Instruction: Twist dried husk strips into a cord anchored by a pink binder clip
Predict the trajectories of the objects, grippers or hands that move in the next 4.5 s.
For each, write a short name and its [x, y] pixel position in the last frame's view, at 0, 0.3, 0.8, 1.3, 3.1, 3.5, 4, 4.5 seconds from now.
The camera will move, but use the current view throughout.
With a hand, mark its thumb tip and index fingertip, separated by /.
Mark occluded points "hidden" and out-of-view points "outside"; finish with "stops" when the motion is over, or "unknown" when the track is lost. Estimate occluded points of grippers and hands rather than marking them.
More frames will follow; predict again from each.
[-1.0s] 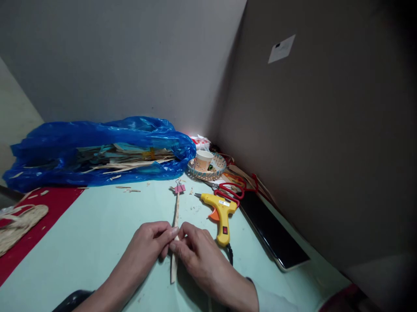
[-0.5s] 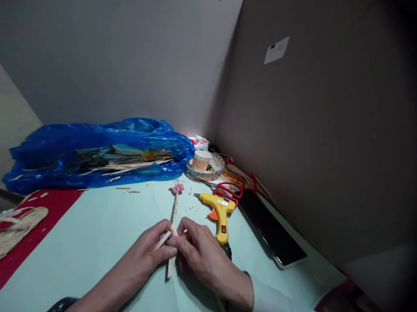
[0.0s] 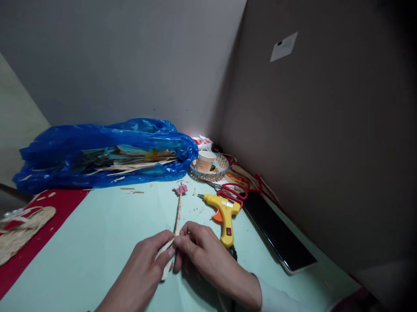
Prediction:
left hand: [178, 241]/[176, 261] [177, 241]/[174, 266] [179, 271]/[188, 261] [179, 232]/[176, 241] [186, 243]/[187, 250] [183, 242]/[178, 232] [176, 271]/[188, 263] unknown
right hand: [178, 237]/[178, 250] [181, 235]/[183, 247] [181, 242]/[183, 247] [185, 241]/[186, 240] [177, 239]/[177, 255] [175, 238]/[179, 246] [180, 242]/[183, 250] [183, 244]/[186, 248]

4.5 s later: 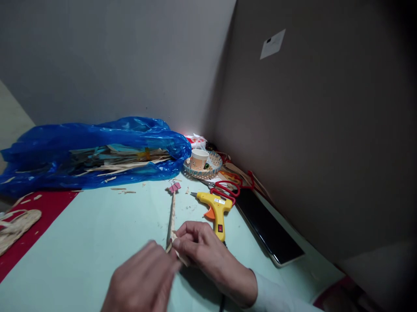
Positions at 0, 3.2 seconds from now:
right hand: [172, 242]/[176, 246] [252, 159]/[250, 167]

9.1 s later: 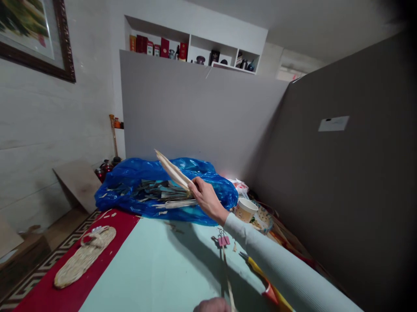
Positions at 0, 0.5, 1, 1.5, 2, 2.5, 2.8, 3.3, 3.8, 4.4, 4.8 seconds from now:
braided husk cord: hidden [227, 269] [231, 263] [232, 280] [230, 277] [232, 272] hidden hidden hidden [234, 261] [234, 261]
wide dried husk leaf: [176, 173] [204, 277] [207, 265] [215, 294] outside [223, 307] outside outside outside outside outside
right hand: [192, 184]/[191, 189] [243, 300]/[250, 308] [251, 302]/[248, 295] outside [292, 227]/[281, 231] [279, 283]/[273, 274] outside outside/[262, 311] outside outside outside

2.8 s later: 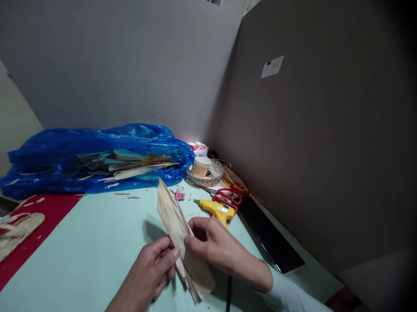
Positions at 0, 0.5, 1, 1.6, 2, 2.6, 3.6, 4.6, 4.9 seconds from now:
braided husk cord: hidden hidden hidden [178, 206] [178, 207] [176, 226] [179, 219] [181, 227] [179, 228]
wide dried husk leaf: [182, 243] [190, 243] [183, 248] [179, 253] [181, 253] [275, 162] [267, 209] stops
pointed dried husk strip: hidden hidden hidden hidden hidden [180, 263] [193, 263] [183, 261] [183, 270]
left hand: [187, 245]/[179, 259] [184, 243]/[175, 261] [187, 243]/[177, 263] [187, 254]/[184, 259] [187, 254]/[186, 255] [187, 248]/[182, 260] [183, 239]/[177, 241] [185, 245]/[177, 256] [185, 243]/[177, 259]
right hand: [186, 240]/[192, 245] [198, 235]/[197, 233] [190, 243]/[191, 243] [183, 252]/[194, 254] [182, 255]/[185, 257] [276, 172]/[277, 168] [188, 252]/[194, 267] [187, 274]/[202, 290] [186, 266]/[201, 288]

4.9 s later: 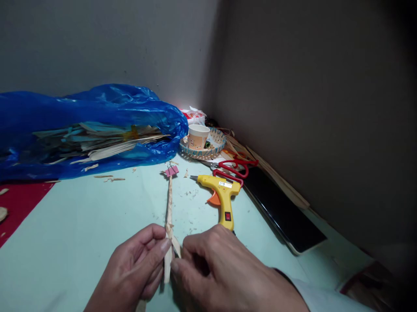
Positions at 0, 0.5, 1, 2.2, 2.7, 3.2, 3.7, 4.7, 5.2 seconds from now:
braided husk cord: [169, 213] [169, 217] [170, 215] [164, 220] [166, 218] [165, 217] [168, 216] [170, 221] [170, 221]
pointed dried husk strip: [177, 264] [177, 305] hidden hidden hidden hidden hidden hidden hidden
left hand: [177, 233]/[171, 250] [177, 234]/[167, 256] [179, 240]/[172, 259] [166, 245]/[163, 235] [166, 252]/[164, 259] unknown
right hand: [180, 259]/[200, 285] [180, 247]/[185, 260] [176, 268]/[179, 275] [168, 255]/[171, 277] [166, 247]/[173, 265] [170, 246]/[169, 277] [164, 246]/[163, 264] [184, 271]/[186, 282] [166, 290]/[167, 299]

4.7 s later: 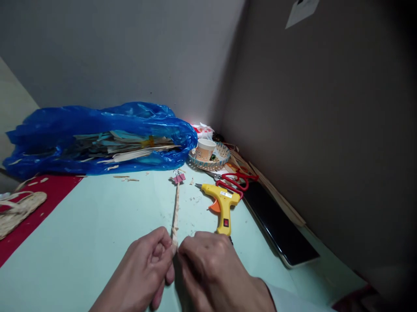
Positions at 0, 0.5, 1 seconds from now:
left hand: [183, 243]/[171, 262] [182, 242]/[172, 261] [178, 241]/[172, 248]
right hand: [184, 262]/[185, 272] [167, 276]/[167, 286] [175, 245]/[171, 244]

